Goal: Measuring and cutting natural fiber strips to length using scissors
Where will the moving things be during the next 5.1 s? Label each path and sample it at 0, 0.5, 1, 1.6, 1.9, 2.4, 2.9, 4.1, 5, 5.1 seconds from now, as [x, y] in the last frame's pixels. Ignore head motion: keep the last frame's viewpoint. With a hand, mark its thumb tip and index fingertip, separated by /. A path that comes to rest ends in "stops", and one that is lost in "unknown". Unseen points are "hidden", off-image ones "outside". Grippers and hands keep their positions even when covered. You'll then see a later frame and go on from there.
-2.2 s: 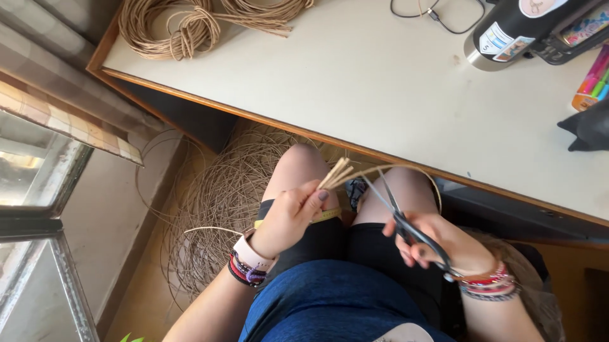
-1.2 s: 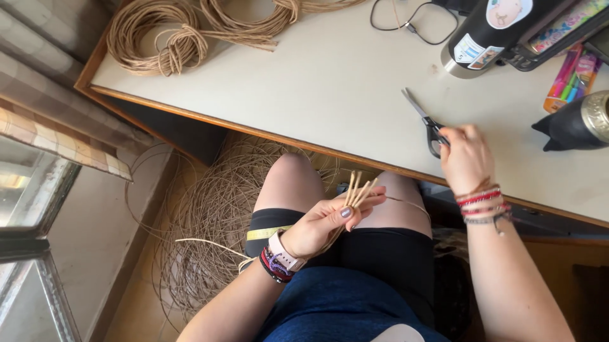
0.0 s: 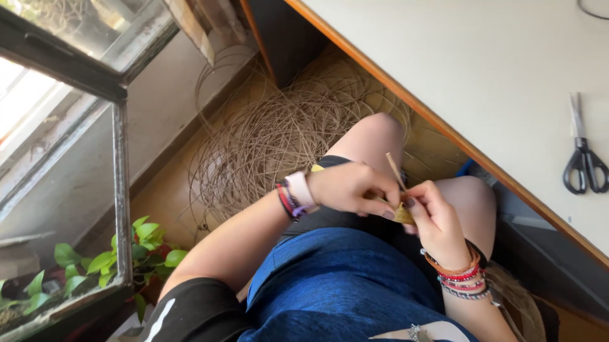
yellow measuring tape: [402, 215] [435, 235] [467, 235] [466, 204] [469, 206] [439, 177] [463, 238] [444, 218] [471, 240] [469, 238]
long tan fiber strand: [397, 174] [430, 176] [425, 213] [444, 197] [445, 194] [422, 173] [343, 186] [426, 213] [446, 234] [445, 232]
left hand: [391, 216]/[387, 213] [420, 225]/[439, 227] [436, 230]/[440, 233] [440, 201]/[443, 180] [445, 194]/[444, 183] [350, 86]/[352, 86] [442, 219]/[440, 215] [351, 170]/[347, 175] [396, 207]/[393, 209] [388, 201]/[383, 203]
right hand: [410, 197]/[403, 195] [444, 205]/[435, 204] [471, 237]/[460, 222] [457, 232]/[452, 232] [453, 224]/[448, 221] [493, 258]/[479, 263] [450, 239]/[439, 245] [514, 268]/[498, 259] [500, 266]/[491, 259] [502, 268]/[493, 260]

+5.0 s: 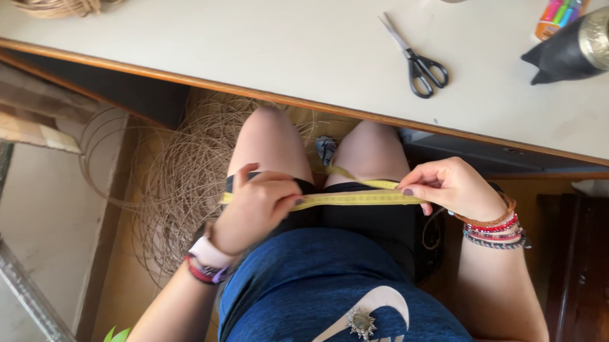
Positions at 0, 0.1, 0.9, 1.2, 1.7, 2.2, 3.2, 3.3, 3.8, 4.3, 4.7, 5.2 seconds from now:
yellow measuring tape: [352, 199] [351, 197] [313, 194] [313, 189] [293, 193] [244, 204] stops
long tan fiber strand: [352, 193] [351, 192] [319, 186] [316, 183] [339, 180] [352, 185] [364, 188] [355, 168] [365, 193] [274, 189] [355, 169] [370, 160]
left hand: [298, 196]/[297, 200] [288, 196]/[286, 200] [254, 190]/[251, 202] [256, 191]/[249, 205] [267, 196]/[261, 203] [347, 186]/[350, 194] [322, 196]/[334, 186] [264, 171]/[286, 161] [339, 202]/[346, 175] [362, 212]/[362, 163] [309, 173]/[304, 162] [364, 167]/[368, 169]
right hand: [408, 193]/[399, 191] [411, 193]/[402, 190] [364, 184]/[358, 178] [363, 177]/[355, 172] [363, 176]/[359, 173] [352, 179]/[345, 185] [413, 195]/[402, 204] [449, 187]/[435, 194] [389, 197]/[382, 200] [369, 198]/[365, 200] [416, 187]/[405, 195] [402, 161]/[388, 181]

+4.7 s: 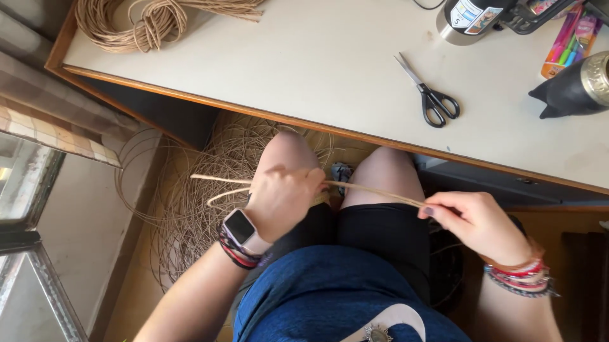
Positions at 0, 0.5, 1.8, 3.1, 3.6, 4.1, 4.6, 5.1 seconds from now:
yellow measuring tape: [322, 198] [322, 198] [322, 198] [322, 198] [322, 198] [304, 208] [325, 209] [363, 225]
long tan fiber strand: [371, 191] [385, 182] [304, 194] [292, 198] [341, 192] [273, 168] [302, 159] [312, 164]
left hand: [328, 192]/[323, 182] [379, 187]/[383, 190] [372, 218]/[375, 195] [367, 227]/[367, 178] [309, 195]/[303, 194] [276, 216]/[266, 203] [263, 207]/[275, 207] [320, 214]/[328, 224]
right hand: [429, 211]/[419, 218] [415, 184]/[402, 202] [389, 212]/[387, 217] [372, 216]/[374, 214] [372, 191]/[364, 191] [330, 176]/[329, 178] [371, 185]/[366, 190] [387, 192]/[379, 199]

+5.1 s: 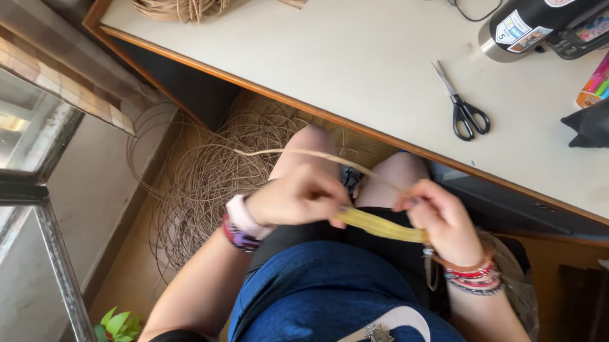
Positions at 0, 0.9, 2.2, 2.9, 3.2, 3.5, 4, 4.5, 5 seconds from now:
yellow measuring tape: [381, 226] [375, 193] [357, 184] [369, 219] [364, 204] [348, 207] [377, 226] [370, 215] [365, 213]
long tan fiber strand: [338, 160] [379, 148] [352, 172] [272, 201] [358, 198] [334, 196] [266, 219] [364, 212] [359, 210]
left hand: [344, 209]/[350, 220] [308, 155]/[304, 160] [294, 144]/[302, 153] [368, 210]/[360, 198] [325, 192]/[330, 190] [265, 182]/[268, 187] [368, 221]/[362, 219] [309, 198]/[302, 203] [298, 195]/[290, 201]
right hand: [409, 198]/[401, 204] [447, 207]/[441, 215] [414, 216]/[402, 214] [378, 218]/[378, 230] [409, 215]/[396, 207] [430, 226]/[422, 229] [388, 227]/[381, 224] [423, 225]/[413, 226] [423, 225]/[412, 221]

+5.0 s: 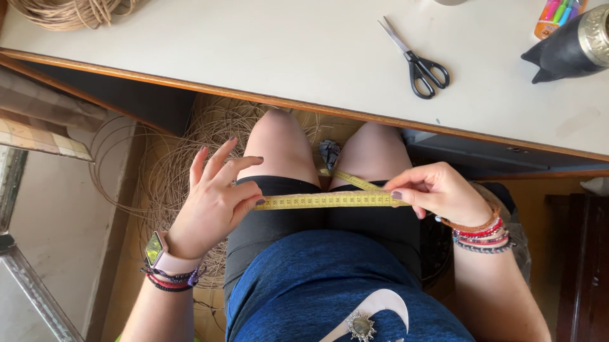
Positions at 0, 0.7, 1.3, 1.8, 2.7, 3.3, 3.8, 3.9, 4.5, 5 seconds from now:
black-handled scissors: [410, 56] [410, 56] [410, 56] [410, 56] [408, 115] [354, 173] [384, 129] [391, 100] [385, 75] [385, 75]
yellow measuring tape: [328, 200] [296, 208] [237, 213] stops
long tan fiber strand: [328, 194] [297, 200] [303, 205] [345, 186] [351, 133] [365, 150] [345, 152] [352, 154] [350, 140] [349, 160]
left hand: [260, 194]/[254, 202] [240, 207]/[234, 205] [289, 206]/[284, 190] [338, 192]/[339, 192] [331, 141]/[335, 150] [341, 167]/[341, 173] [339, 165]/[341, 180] [343, 167]/[345, 181] [352, 143]/[351, 144] [355, 155]/[354, 150]
right hand: [396, 195]/[385, 193] [353, 198]/[348, 194] [332, 203]/[326, 198] [356, 180]/[348, 174] [412, 152]/[411, 128] [353, 208]/[349, 193] [378, 160]/[386, 145] [396, 128]/[409, 103] [370, 138]/[355, 154] [352, 171]/[365, 209]

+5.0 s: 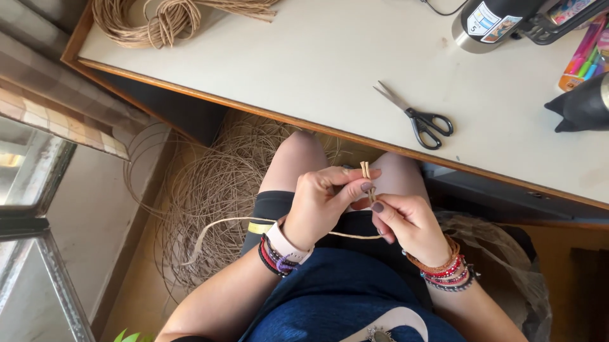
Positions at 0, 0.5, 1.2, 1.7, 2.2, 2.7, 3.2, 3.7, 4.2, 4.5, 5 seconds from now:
long tan fiber strand: [369, 186] [345, 178] [372, 191] [370, 180] [381, 189] [384, 213] [386, 219] [290, 210] [290, 215] [381, 186] [386, 201]
left hand: [376, 182]/[375, 177] [264, 142]/[253, 130] [284, 189]/[290, 176] [261, 179]/[272, 175] [288, 194]/[284, 211] [334, 215]/[327, 214] [344, 223]/[347, 210] [386, 238]/[385, 199] [375, 239]/[375, 187] [276, 189]/[286, 185] [313, 199]/[317, 200]
right hand: [371, 197]/[380, 234] [442, 211]/[430, 219] [457, 221]/[451, 224] [478, 212]/[467, 215] [462, 215]/[451, 216] [435, 222]/[430, 224] [405, 223]/[403, 227] [397, 231]/[401, 229] [402, 225]/[401, 227] [473, 213]/[463, 215] [455, 218]/[445, 221]

